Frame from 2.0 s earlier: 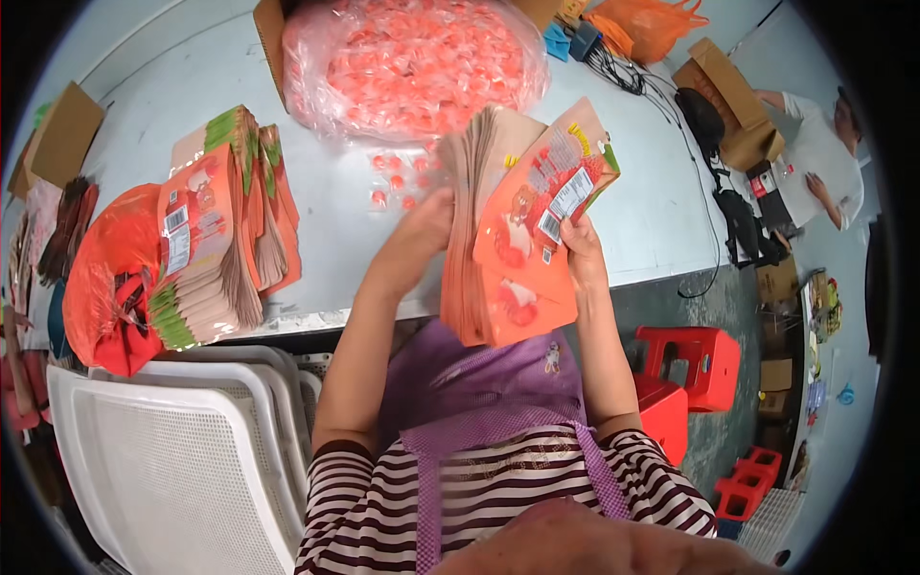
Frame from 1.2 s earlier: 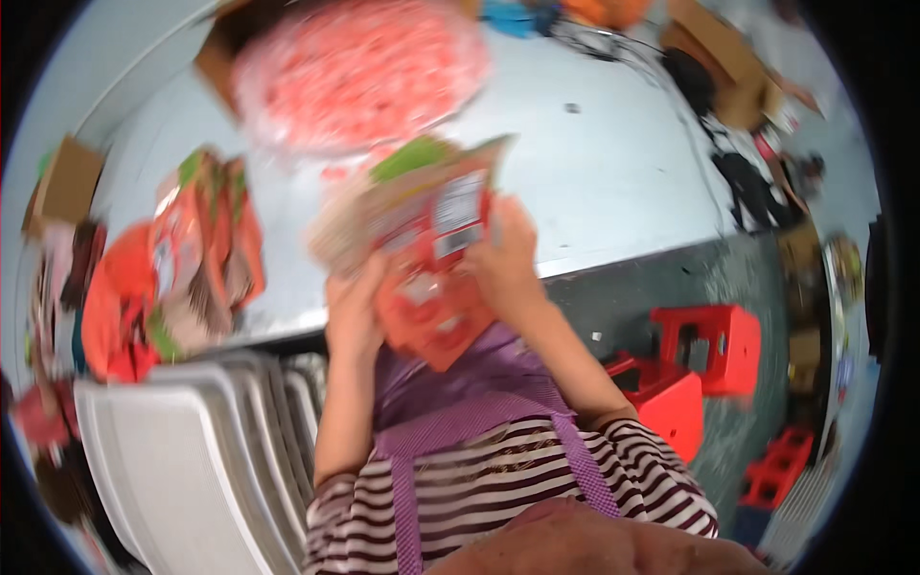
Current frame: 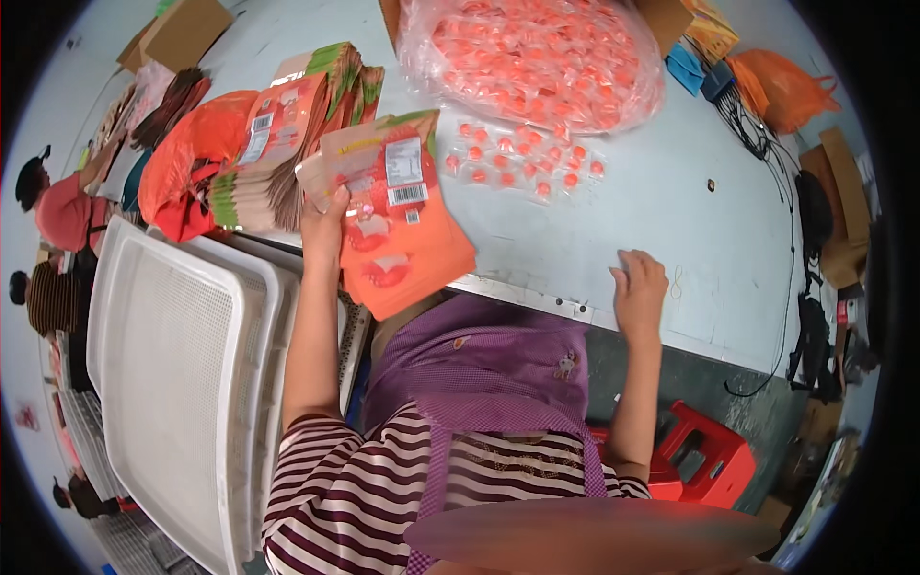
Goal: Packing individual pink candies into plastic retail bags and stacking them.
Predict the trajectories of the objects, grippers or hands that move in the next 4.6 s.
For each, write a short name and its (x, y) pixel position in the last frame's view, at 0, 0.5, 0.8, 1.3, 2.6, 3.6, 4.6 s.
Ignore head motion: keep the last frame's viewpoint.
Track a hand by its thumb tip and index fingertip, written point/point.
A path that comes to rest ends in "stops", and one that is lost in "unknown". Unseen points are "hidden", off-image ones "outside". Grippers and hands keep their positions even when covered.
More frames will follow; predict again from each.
stack of orange retail pouches: (388, 208) (369, 180) (378, 189) (404, 220) (383, 206) stops
orange retail pouch: (382, 194) (365, 163) (361, 173) (357, 183) (542, 233) (578, 225) (504, 256)
left hand: (342, 190)/(333, 180) (332, 167)/(318, 164) (335, 185)/(310, 179) (322, 198)/(298, 187) (573, 332)/(580, 282) (542, 301)/(545, 284) (477, 318)/(493, 304)
right hand: (621, 271)/(627, 257) (620, 272)/(628, 258) (622, 271)/(629, 258) (549, 265)/(557, 243) (574, 300)/(584, 308) (551, 305)/(562, 279) (553, 306)/(542, 250)

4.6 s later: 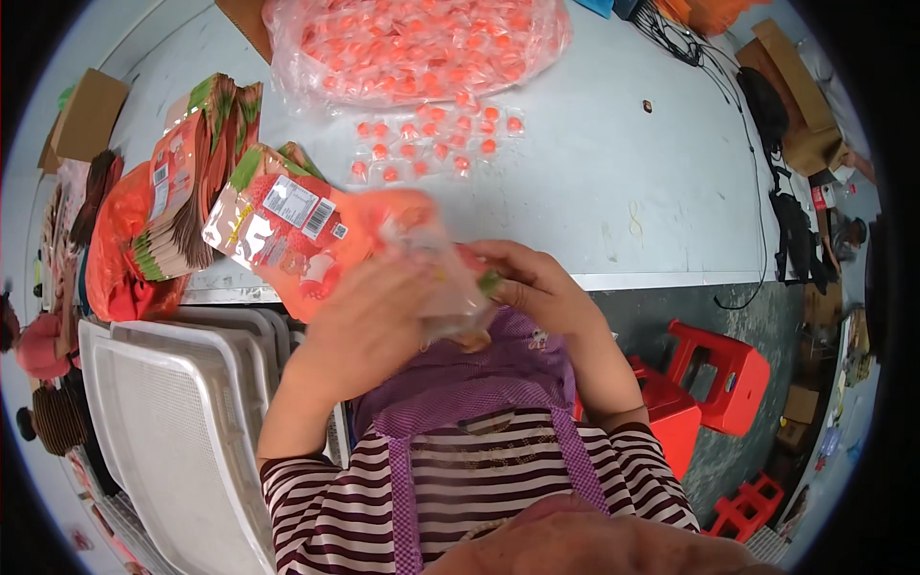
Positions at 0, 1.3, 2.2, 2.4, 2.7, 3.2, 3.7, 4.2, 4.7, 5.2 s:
orange retail pouch: (428, 259) (335, 227) (307, 228) stops
left hand: (418, 333)/(426, 317) (296, 218)/(300, 210) (279, 221)/(275, 210) (279, 219)/(272, 209) (278, 219)/(272, 212) (276, 217)/(272, 213) (278, 221)/(274, 209) (278, 219)/(274, 207) (277, 224)/(272, 217) (277, 224)/(272, 218)
right hand: (498, 293)/(470, 238) (430, 64)/(445, 39) (601, 209)/(608, 184) (565, 214)/(579, 184) (582, 223)/(585, 203) (550, 228)/(563, 203) (530, 220)/(538, 200) (559, 182)/(572, 156) (545, 183)/(562, 153) (546, 175)/(564, 151)

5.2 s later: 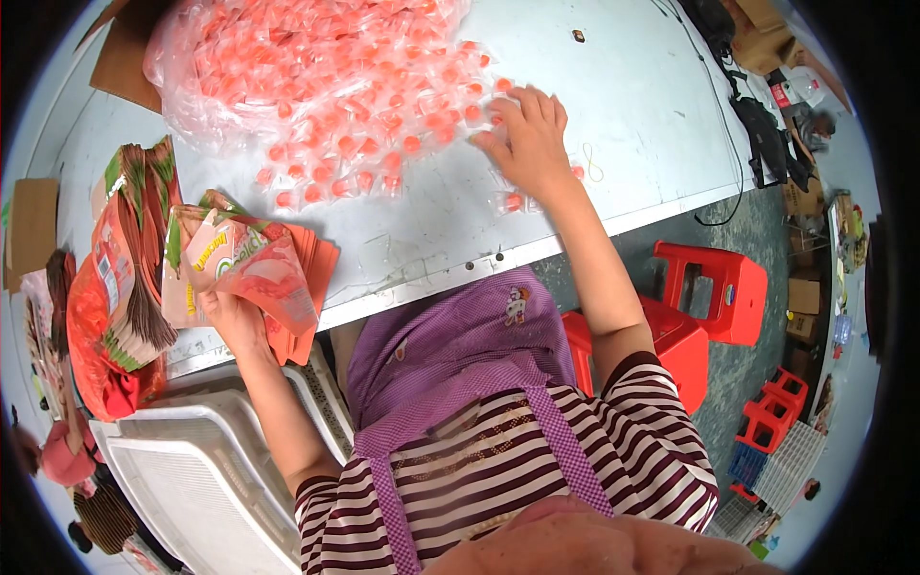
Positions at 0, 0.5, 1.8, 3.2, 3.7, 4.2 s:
orange retail pouch: (249, 266) (249, 265) (249, 269) (252, 257) (411, 279) (471, 239)
handful of wrapped pink candies: hidden hidden hidden (516, 170) (511, 182) (566, 131)
left hand: (223, 273)/(217, 268) (222, 272)/(216, 261) (225, 275)/(217, 262) (225, 274)/(218, 257) (397, 291)/(384, 274) (483, 220)/(493, 201)
right hand: (481, 134)/(494, 103) (490, 131)/(493, 115) (520, 123)/(524, 106) (494, 208)/(483, 138) (488, 205)/(490, 164) (529, 125)/(538, 126)

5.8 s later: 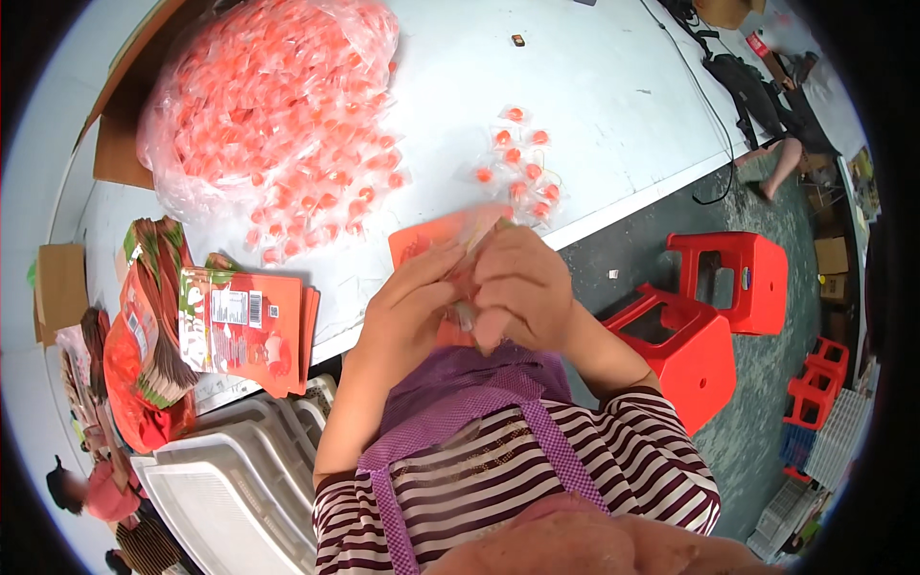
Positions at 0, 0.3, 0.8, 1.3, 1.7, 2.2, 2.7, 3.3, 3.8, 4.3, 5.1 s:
orange retail pouch: (448, 266) (443, 313) (441, 327) (448, 314) (442, 316) (410, 308) (422, 249) (430, 233) (439, 234) (428, 237) (424, 342)
handful of wrapped pink candies: (482, 280) (463, 329) (450, 328) (452, 314) (445, 316) (412, 301) hidden hidden hidden hidden hidden
handful of wrapped pink candies: (517, 155) (517, 155) (517, 155) (517, 155) (517, 155) (517, 155) (516, 167) (521, 189) (514, 148) (464, 196) (431, 337)
yellow rubber band: hidden hidden hidden (557, 164) (667, 112) (668, 127) (668, 146) stops
left hand: (439, 289)/(450, 285) (447, 339)/(445, 336) (417, 335)/(418, 333) (414, 331)/(414, 326) (403, 335)/(406, 331) (367, 333)/(374, 336) (392, 281)/(402, 270) (407, 243)/(415, 233) (449, 231)/(463, 220) (440, 217)/(450, 213) (412, 345)/(409, 356)
right hand: (472, 314)/(485, 282) (468, 414)/(469, 365) (475, 379)/(474, 365) (555, 179)/(561, 173) (666, 109)/(670, 106) (638, 142)/(647, 120) (490, 174)/(483, 126) (500, 191)/(510, 181) (536, 100)/(517, 124) (479, 177)/(471, 190) (442, 438)/(449, 385)

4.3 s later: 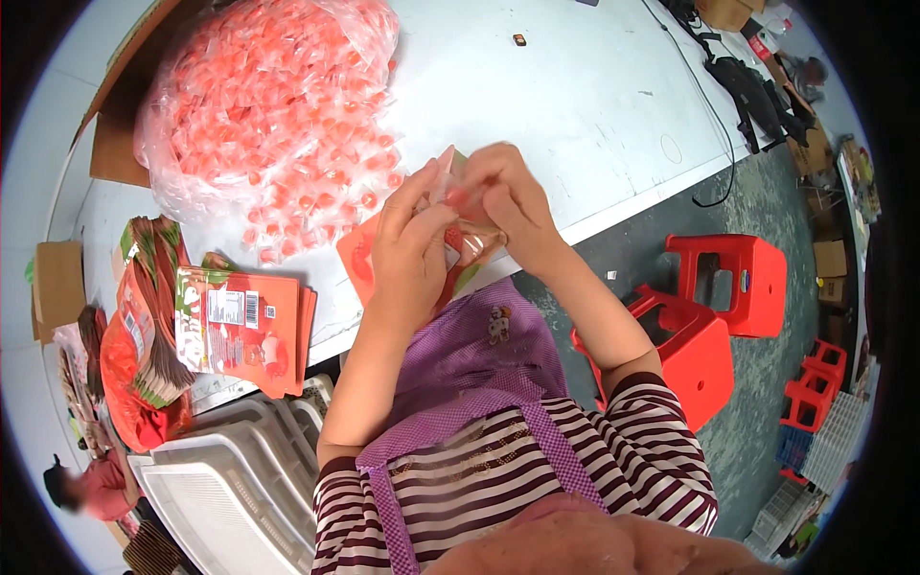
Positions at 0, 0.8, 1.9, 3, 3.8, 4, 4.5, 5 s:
orange retail pouch: (428, 237) (423, 345) (442, 307) (407, 388) (371, 328) (363, 333) (371, 353) (385, 387)
handful of wrapped pink candies: (467, 198) (432, 341) hidden hidden hidden hidden hidden hidden
few wrapped pink candies: hidden (508, 204) (523, 224) hidden hidden hidden hidden hidden
left hand: (441, 218)/(451, 213) (411, 347)/(409, 358) (421, 309)/(424, 305) (431, 400)/(429, 401) (351, 363)/(354, 342) (339, 366)/(336, 354) (342, 362)/(337, 347) (384, 381)/(372, 372)
right hand: (482, 178)/(473, 190) (441, 442)/(448, 388) (512, 216)/(493, 217) (450, 419)/(436, 401) (403, 338)/(396, 265) (406, 332)/(403, 296) (403, 312)/(415, 294) (415, 352)/(381, 352)

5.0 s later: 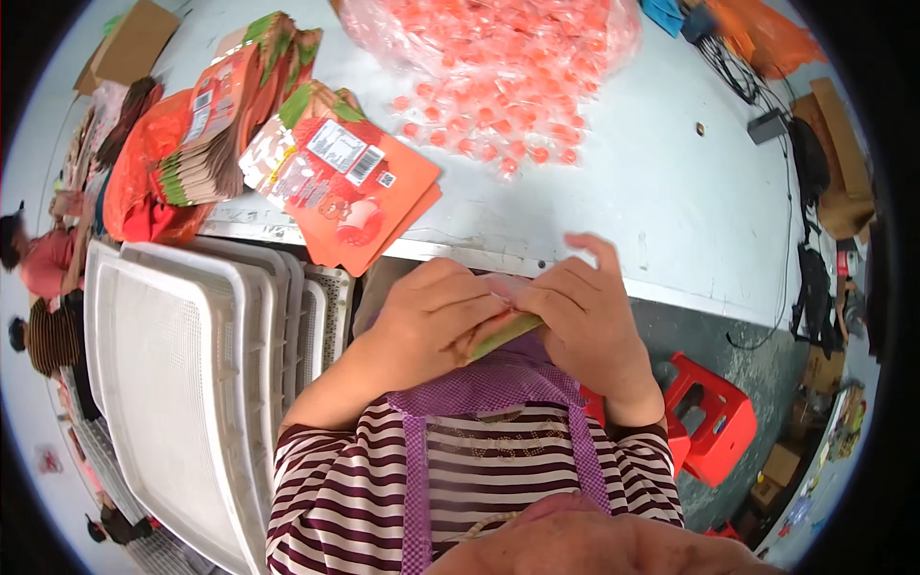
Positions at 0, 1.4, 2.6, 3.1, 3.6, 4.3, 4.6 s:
orange retail pouch: (500, 319) (61, 347) (110, 257) (106, 266) (103, 283) stops
left hand: (487, 314)/(495, 298) (81, 372)/(88, 365) (131, 293)/(123, 299) (126, 267)/(115, 276) (81, 348)/(81, 312) outside outside
right hand: (538, 305)/(526, 284) (535, 237)/(524, 222) (519, 277)/(516, 272) (501, 286)/(498, 278) (425, 322)/(410, 302) (476, 326)/(472, 307) (517, 305)/(514, 292)

